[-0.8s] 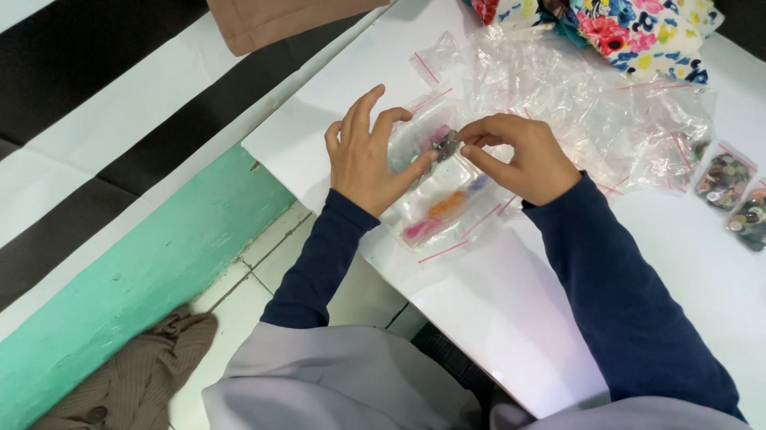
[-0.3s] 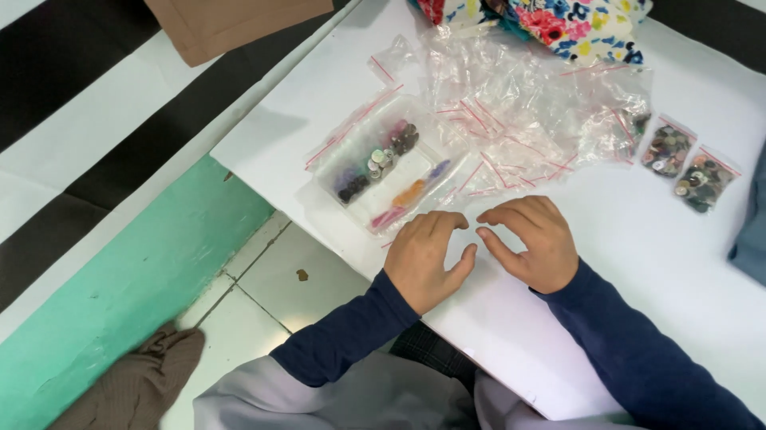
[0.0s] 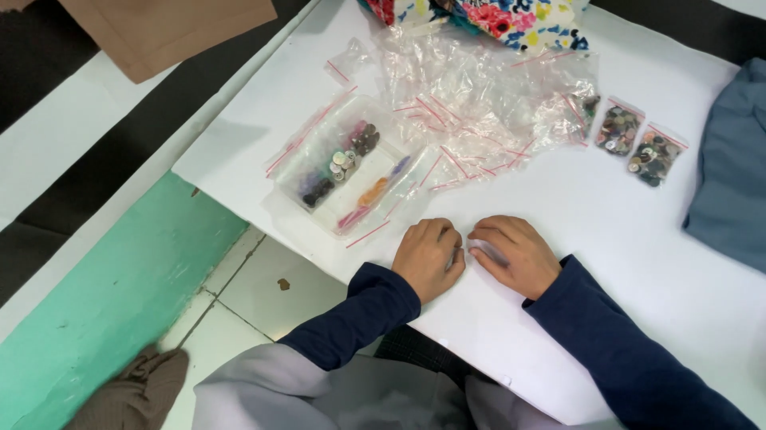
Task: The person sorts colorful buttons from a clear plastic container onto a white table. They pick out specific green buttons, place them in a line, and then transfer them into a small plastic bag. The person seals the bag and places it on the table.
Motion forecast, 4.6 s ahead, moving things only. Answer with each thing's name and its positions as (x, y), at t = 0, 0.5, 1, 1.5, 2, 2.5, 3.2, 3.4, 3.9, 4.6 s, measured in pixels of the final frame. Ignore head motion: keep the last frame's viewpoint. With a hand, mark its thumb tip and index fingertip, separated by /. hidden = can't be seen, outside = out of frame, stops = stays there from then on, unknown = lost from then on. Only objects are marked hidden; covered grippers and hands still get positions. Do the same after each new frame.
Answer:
left hand: (458, 252)/(455, 245) (504, 247)/(499, 237) (575, 257)/(570, 248) outside outside outside outside outside outside outside
right hand: (472, 248)/(470, 235) (511, 250)/(510, 235) (586, 263)/(584, 250) outside outside outside outside outside outside outside

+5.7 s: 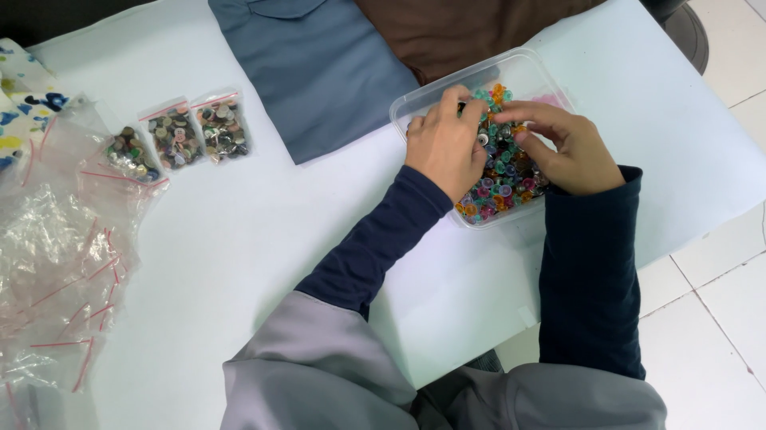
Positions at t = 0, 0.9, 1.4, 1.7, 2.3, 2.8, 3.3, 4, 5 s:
small purple button: hidden hidden hidden hidden (464, 156) (409, 165) (301, 217) stops
small purple button: hidden hidden hidden hidden hidden (520, 111) (333, 237) (326, 201) (331, 196)
left hand: (471, 146)/(480, 112) (457, 154)/(452, 144) (469, 179)/(452, 175) (469, 176)/(451, 174) (468, 162)/(466, 153) (404, 166)/(414, 154) (307, 216)/(297, 214) (317, 209)/(303, 212) (307, 215)/(306, 203)
right hand: (514, 133)/(496, 113) (505, 145)/(501, 133) (511, 142)/(497, 125) (512, 147)/(497, 121) (491, 163)/(489, 146) (534, 107)/(519, 100) (333, 239)/(325, 236) (326, 205)/(327, 194) (333, 201)/(329, 189)

